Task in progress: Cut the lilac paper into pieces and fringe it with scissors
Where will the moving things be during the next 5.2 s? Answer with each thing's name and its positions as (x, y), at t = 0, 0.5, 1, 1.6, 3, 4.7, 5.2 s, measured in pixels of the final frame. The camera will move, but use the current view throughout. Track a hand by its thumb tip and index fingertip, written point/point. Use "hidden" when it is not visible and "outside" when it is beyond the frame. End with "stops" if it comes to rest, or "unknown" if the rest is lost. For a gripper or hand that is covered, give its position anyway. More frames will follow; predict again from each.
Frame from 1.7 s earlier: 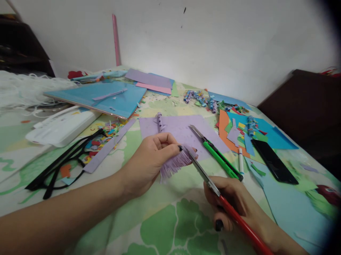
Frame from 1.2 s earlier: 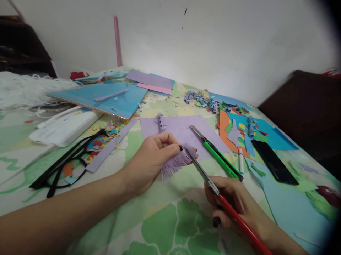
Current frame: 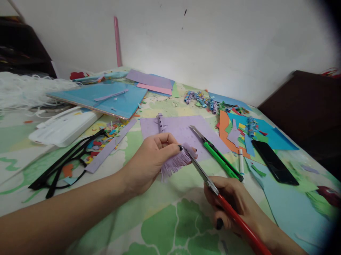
red-handled scissors: (218, 196) (224, 197) (224, 197) (223, 197) (221, 197) (222, 197) (225, 198)
right hand: (211, 226)/(223, 211) (231, 226)/(224, 210) (232, 232)/(221, 211) (233, 230)/(222, 210) (207, 225)/(225, 210) (226, 226)/(219, 208) (235, 232)/(225, 210)

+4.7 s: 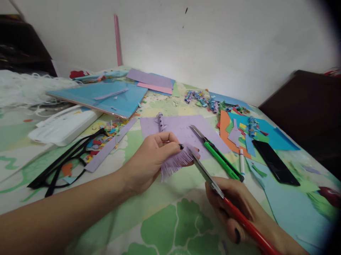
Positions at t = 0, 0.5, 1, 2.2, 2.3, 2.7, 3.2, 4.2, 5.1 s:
right hand: (227, 227)/(220, 208) (236, 234)/(226, 211) (239, 234)/(226, 212) (214, 230)/(227, 212) (213, 229)/(226, 212) (209, 226)/(226, 210) (209, 224)/(225, 211) (207, 223)/(224, 212) (232, 234)/(223, 211)

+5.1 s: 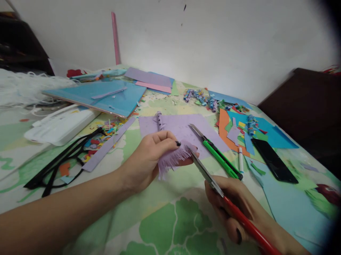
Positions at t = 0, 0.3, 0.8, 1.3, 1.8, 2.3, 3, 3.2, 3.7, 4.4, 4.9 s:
right hand: (231, 232)/(221, 209) (233, 229)/(222, 209) (232, 229)/(222, 209) (230, 227)/(222, 208) (210, 227)/(225, 208) (205, 224)/(225, 209) (203, 220)/(222, 208) (203, 220)/(221, 208) (205, 223)/(223, 209) (230, 227)/(224, 209) (229, 229)/(224, 209)

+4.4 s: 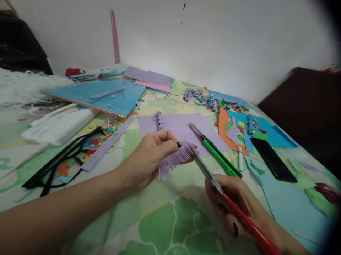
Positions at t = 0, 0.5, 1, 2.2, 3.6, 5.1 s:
right hand: (229, 226)/(223, 208) (228, 228)/(223, 208) (227, 229)/(222, 208) (206, 220)/(225, 209) (209, 224)/(225, 207) (207, 220)/(225, 209)

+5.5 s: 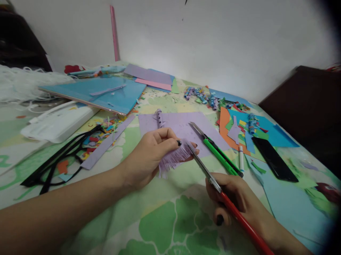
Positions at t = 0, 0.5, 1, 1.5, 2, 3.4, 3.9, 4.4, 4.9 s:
right hand: (207, 216)/(226, 207) (209, 221)/(227, 206) (210, 220)/(225, 207) (206, 220)/(224, 206) (208, 221)/(224, 207) (217, 220)/(224, 205) (214, 218)/(227, 207) (209, 216)/(227, 207) (207, 213)/(225, 205)

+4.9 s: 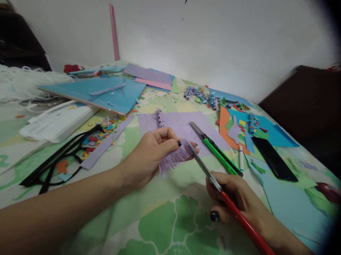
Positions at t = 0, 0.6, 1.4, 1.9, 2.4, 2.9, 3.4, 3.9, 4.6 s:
right hand: (206, 213)/(225, 205) (204, 209)/(223, 204) (207, 213)/(224, 205) (213, 220)/(227, 206) (230, 223)/(224, 206) (219, 221)/(221, 200) (217, 224)/(226, 205) (212, 217)/(228, 205) (210, 214)/(227, 206)

